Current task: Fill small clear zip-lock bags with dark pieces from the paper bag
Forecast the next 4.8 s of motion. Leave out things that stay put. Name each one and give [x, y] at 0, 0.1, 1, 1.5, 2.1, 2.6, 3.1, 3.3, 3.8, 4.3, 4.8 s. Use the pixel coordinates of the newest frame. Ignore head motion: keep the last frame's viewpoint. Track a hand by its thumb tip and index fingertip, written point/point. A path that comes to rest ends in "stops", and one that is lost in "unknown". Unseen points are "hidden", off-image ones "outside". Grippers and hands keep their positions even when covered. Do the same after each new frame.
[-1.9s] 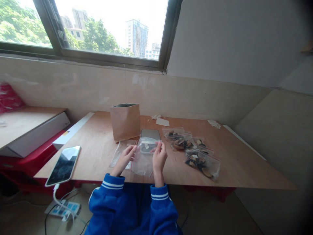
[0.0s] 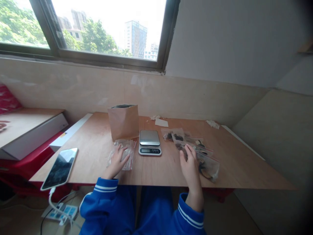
clear zip-lock bag with red seal and small label: [181, 145] [178, 146] [135, 150] [132, 147] [131, 149] [143, 152] [141, 164] [139, 159] [138, 154] [135, 153] [133, 155]
left hand: [128, 155]/[127, 148] [130, 154]/[130, 147] [135, 147]/[133, 152] [134, 147]/[137, 151] [139, 152]/[138, 159] [127, 145]/[129, 158] [140, 152]/[145, 152] [133, 148]/[139, 148] [132, 146]/[133, 139] [128, 146]/[127, 138] [130, 145]/[134, 142]
right hand: [182, 150]/[183, 144] [181, 151]/[180, 144] [139, 152]/[134, 148] [135, 152]/[134, 151] [143, 149]/[140, 151] [156, 145]/[151, 145] [152, 146]/[151, 142] [149, 147]/[148, 148] [134, 154]/[137, 141] [133, 155]/[134, 141] [131, 157]/[131, 143]

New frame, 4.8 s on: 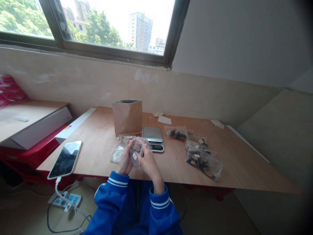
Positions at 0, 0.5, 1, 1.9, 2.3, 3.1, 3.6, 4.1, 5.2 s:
clear zip-lock bag with red seal and small label: [136, 151] [128, 148] [127, 148] [129, 140] [126, 141] [127, 141] [129, 142] stops
small dark dried piece: hidden hidden hidden hidden hidden [128, 139] [137, 102] [127, 97] hidden
left hand: [133, 141]/[138, 138] [123, 139]/[129, 137] [121, 141]/[126, 138] [124, 135]/[129, 131] [122, 136]/[128, 132] [121, 136]/[128, 133] [121, 136]/[125, 134] stops
right hand: [135, 152]/[135, 138] [135, 157]/[132, 144] [132, 160]/[132, 151] [132, 153]/[130, 144] [129, 147]/[124, 141] [125, 138]/[125, 137] [131, 97]/[132, 104] [122, 93]/[124, 99] [131, 112]/[128, 110]

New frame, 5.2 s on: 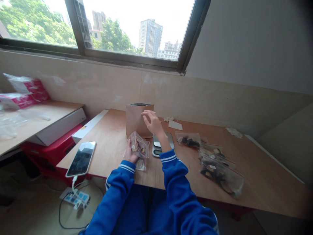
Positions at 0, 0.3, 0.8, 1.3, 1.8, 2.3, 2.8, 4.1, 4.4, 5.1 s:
clump of dark dried pieces: hidden hidden hidden [142, 146] [148, 121] [147, 102] hidden hidden hidden hidden
left hand: [131, 139]/[135, 137] [132, 139]/[137, 136] [135, 139]/[144, 138] [135, 139]/[142, 137] [134, 139]/[139, 136] [134, 139]/[139, 137] [134, 139]/[139, 136] [135, 139]/[142, 137] [137, 138]/[145, 138] [136, 138]/[145, 137]
right hand: [145, 117]/[141, 114] [143, 139]/[138, 139] [144, 155]/[137, 151] [144, 151]/[139, 150] [147, 123]/[144, 121] [147, 104]/[145, 97] [147, 107]/[143, 102] [140, 152]/[135, 149] [138, 154]/[135, 147] [137, 154]/[137, 139]

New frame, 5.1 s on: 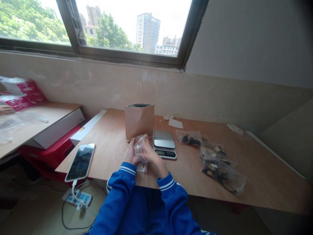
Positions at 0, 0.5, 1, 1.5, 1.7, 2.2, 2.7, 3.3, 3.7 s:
bunch of brown dried pieces: hidden hidden [143, 152] [143, 155] [144, 153] [148, 133] [138, 102] hidden hidden
right hand: [138, 155]/[137, 139] [137, 155]/[135, 145] [136, 153]/[137, 149] [139, 156]/[136, 151] [140, 152]/[138, 150] [149, 127]/[146, 126] [136, 100]/[135, 101] [135, 105]/[137, 109] [139, 103]/[138, 103]

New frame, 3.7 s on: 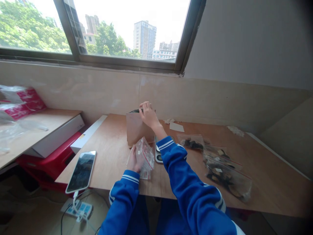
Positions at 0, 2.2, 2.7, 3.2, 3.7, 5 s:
clear zip-lock bag with red seal and small label: [144, 155] [143, 158] [146, 156] [143, 160] [140, 160] [140, 160]
left hand: [137, 145]/[143, 143] [138, 145]/[145, 142] [138, 140]/[143, 144] [138, 140]/[138, 149] [134, 144]/[128, 142] [147, 161]/[145, 152]
right hand: [141, 109]/[139, 108] [141, 138]/[144, 130] [155, 145]/[155, 142] [144, 163]/[147, 160] [174, 157]/[173, 154] [184, 146]/[182, 146]

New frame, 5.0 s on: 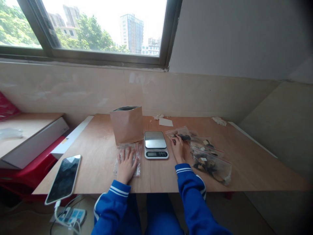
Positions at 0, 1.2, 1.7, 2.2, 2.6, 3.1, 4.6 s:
clear zip-lock bag of dark pieces: [179, 135] [180, 136] [180, 136] [180, 136] [181, 135] [181, 135] [140, 147]
right hand: [173, 140]/[171, 140] [176, 140]/[174, 139] [176, 139]/[175, 139] [177, 139]/[176, 139] [178, 139]/[177, 139] [178, 138]/[177, 139] [144, 152]/[141, 156]

